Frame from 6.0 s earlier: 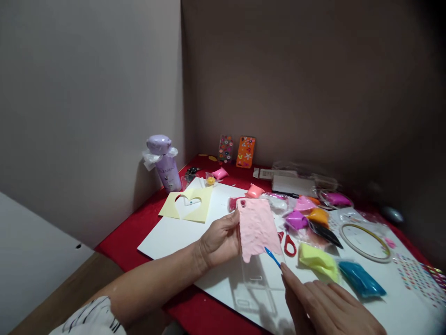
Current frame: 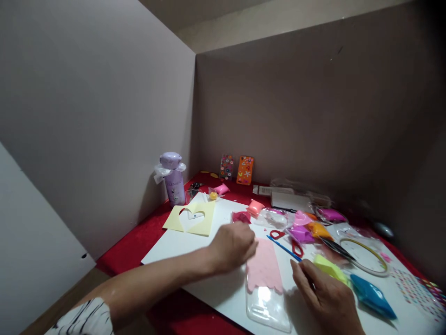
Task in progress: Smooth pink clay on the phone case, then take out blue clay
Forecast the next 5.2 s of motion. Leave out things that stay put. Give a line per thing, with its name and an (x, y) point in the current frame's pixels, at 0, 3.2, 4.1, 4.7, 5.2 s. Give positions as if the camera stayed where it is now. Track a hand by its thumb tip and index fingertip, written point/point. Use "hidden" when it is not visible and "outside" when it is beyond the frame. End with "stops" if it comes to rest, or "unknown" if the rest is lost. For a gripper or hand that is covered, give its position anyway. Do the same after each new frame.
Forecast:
dark red clay in clear bag: (241, 217) (230, 207) hidden hidden hidden
left hand: (254, 245)/(249, 246) (257, 215)/(260, 216) (229, 192)/(234, 191) (240, 197)/(243, 196) (241, 199)/(244, 198)

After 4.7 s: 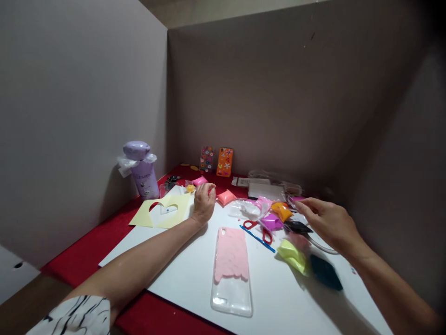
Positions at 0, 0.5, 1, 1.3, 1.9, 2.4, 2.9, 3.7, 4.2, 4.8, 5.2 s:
blue clay in clear bag: (326, 273) (324, 273) (337, 260) (315, 245) (254, 257) (254, 261) (251, 262) (252, 265) (252, 262) (251, 262) (251, 258)
left hand: (213, 189)/(216, 188) (214, 191)/(218, 190) (213, 194)/(218, 191) (217, 194)/(223, 191) (255, 266)/(257, 248) (249, 269)/(249, 259) (249, 270)/(251, 253) (245, 254)/(245, 250) (246, 248)/(243, 246) (246, 254)/(248, 251) (245, 250)/(246, 249)
right hand: (295, 203)/(297, 207) (318, 278)/(308, 250) (320, 252)/(318, 246) (305, 248)/(316, 217) (254, 259)/(257, 234) (258, 272)/(256, 254) (261, 272)/(254, 254) (262, 271)/(259, 258) (263, 269)/(259, 255) (265, 265)/(260, 253) (266, 266)/(261, 252)

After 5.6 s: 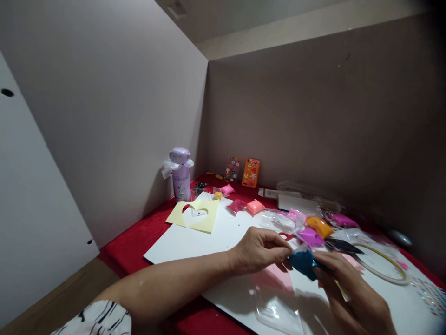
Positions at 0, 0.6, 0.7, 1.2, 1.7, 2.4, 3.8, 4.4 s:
left hand: (301, 254)/(294, 256) (304, 259)/(296, 260) (303, 257)/(296, 260) (296, 263)/(298, 262) (290, 263)/(294, 264) (291, 265)/(290, 263) (283, 261)/(285, 262) (281, 264)/(285, 265)
right hand: (319, 277)/(312, 261) (317, 278)/(311, 260) (318, 278)/(312, 261) (317, 277)/(310, 261) (317, 278)/(309, 262) (314, 280)/(305, 264) stops

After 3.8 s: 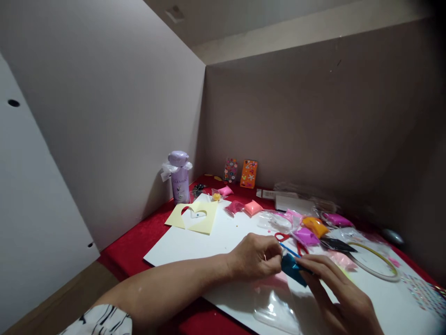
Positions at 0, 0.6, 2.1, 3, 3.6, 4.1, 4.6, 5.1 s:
left hand: (278, 260)/(280, 261) (277, 263)/(280, 264) (276, 264)/(279, 265) (276, 262)/(277, 264) (277, 261)/(275, 263) (279, 261)/(276, 264) (279, 261)/(280, 261) (292, 257)/(283, 256)

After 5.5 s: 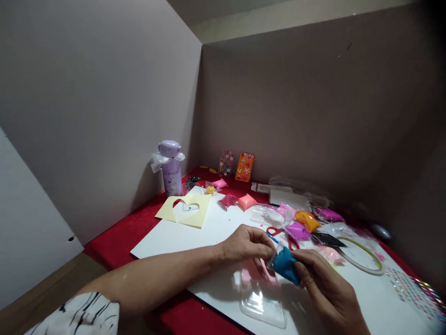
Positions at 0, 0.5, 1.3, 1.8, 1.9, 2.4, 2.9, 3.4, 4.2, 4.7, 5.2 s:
blue clay in clear bag: (286, 265) (286, 265) (288, 271) (290, 273) (290, 273) (283, 251) (285, 254) (285, 255) (282, 244) (282, 250) (286, 251)
left hand: (278, 256)/(275, 254) (281, 258)/(276, 255) (282, 271)/(276, 266) (284, 275)/(278, 272) (284, 274)/(278, 272) (281, 268)/(278, 266) (282, 275)/(282, 276) (283, 276)/(280, 279) (277, 269)/(280, 274) (278, 273)/(280, 275) (279, 275)/(282, 280)
right hand: (298, 268)/(291, 256) (298, 266)/(291, 255) (298, 271)/(289, 261) (300, 273)/(289, 259) (299, 273)/(289, 258) (290, 278)/(289, 268) (291, 277)/(293, 282) (290, 277)/(292, 283) (290, 280)/(290, 269) (291, 282)/(289, 277) (291, 284)/(289, 281)

